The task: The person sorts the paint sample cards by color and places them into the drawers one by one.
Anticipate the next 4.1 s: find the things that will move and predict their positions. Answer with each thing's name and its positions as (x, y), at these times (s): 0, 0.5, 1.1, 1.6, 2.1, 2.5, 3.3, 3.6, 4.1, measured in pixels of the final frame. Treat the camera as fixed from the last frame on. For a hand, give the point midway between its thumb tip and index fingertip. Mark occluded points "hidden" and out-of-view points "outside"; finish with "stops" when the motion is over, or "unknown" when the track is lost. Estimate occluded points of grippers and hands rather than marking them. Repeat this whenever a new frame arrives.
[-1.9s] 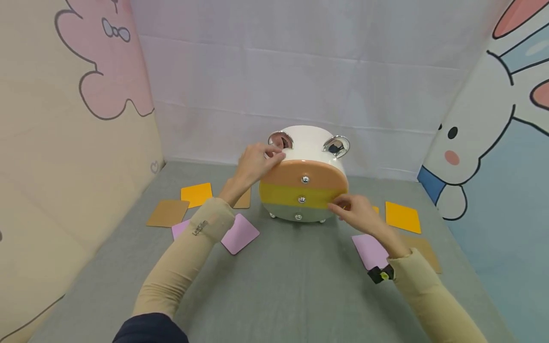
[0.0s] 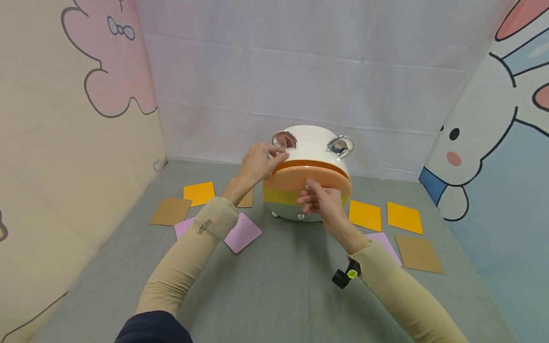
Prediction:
orange drawer: (307, 177) (308, 184) (308, 189) (308, 192) stops
right hand: (303, 187) (303, 196) (302, 207) (301, 213) (302, 215) (302, 220) (371, 224) (372, 241) (371, 245)

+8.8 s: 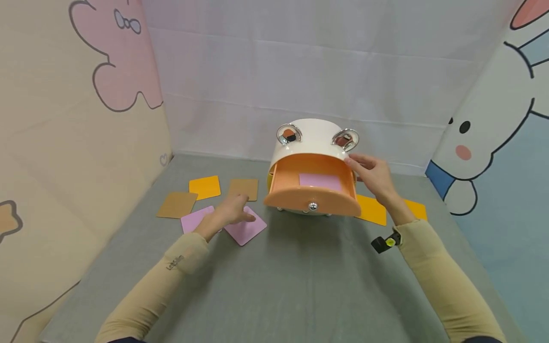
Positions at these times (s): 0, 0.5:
left hand: (250, 210) (246, 227)

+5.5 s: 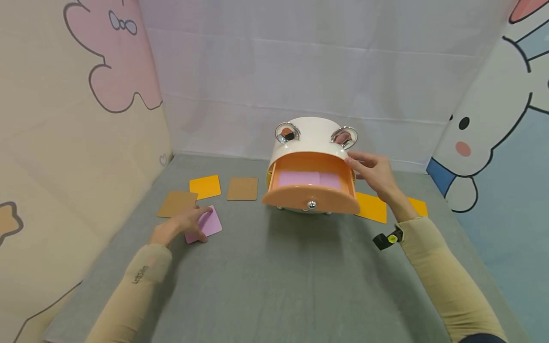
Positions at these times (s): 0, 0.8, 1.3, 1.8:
purple paint sample card: (202, 224) (221, 197) (231, 173) (254, 163)
left hand: (208, 225) (222, 199) (233, 174) (256, 166)

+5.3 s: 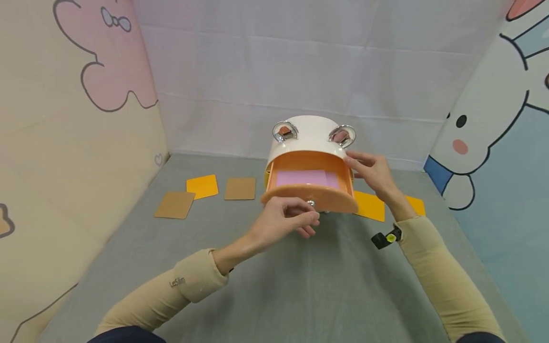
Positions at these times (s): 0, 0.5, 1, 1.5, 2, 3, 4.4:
orange drawer: (310, 188) (309, 187) (310, 187) (310, 185) (310, 180) (309, 172) (309, 166)
left hand: (316, 218) (317, 213) (318, 203) (319, 202) (319, 195) (318, 181) (309, 190)

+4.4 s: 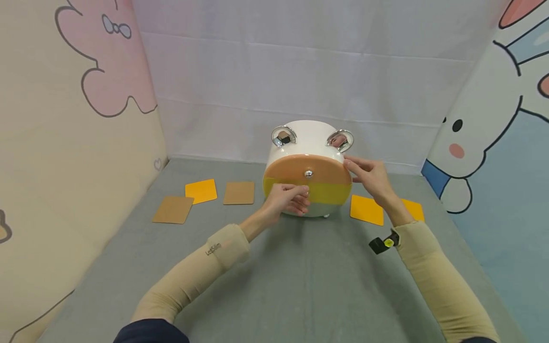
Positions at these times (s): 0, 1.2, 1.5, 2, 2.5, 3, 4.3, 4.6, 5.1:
yellow drawer: (307, 192) (307, 191) (307, 193) (307, 199) (308, 204) (309, 209) (308, 214) stops
left hand: (308, 193) (309, 196) (310, 198) (310, 207) (312, 216) (313, 225) (310, 239) (284, 258) (204, 194)

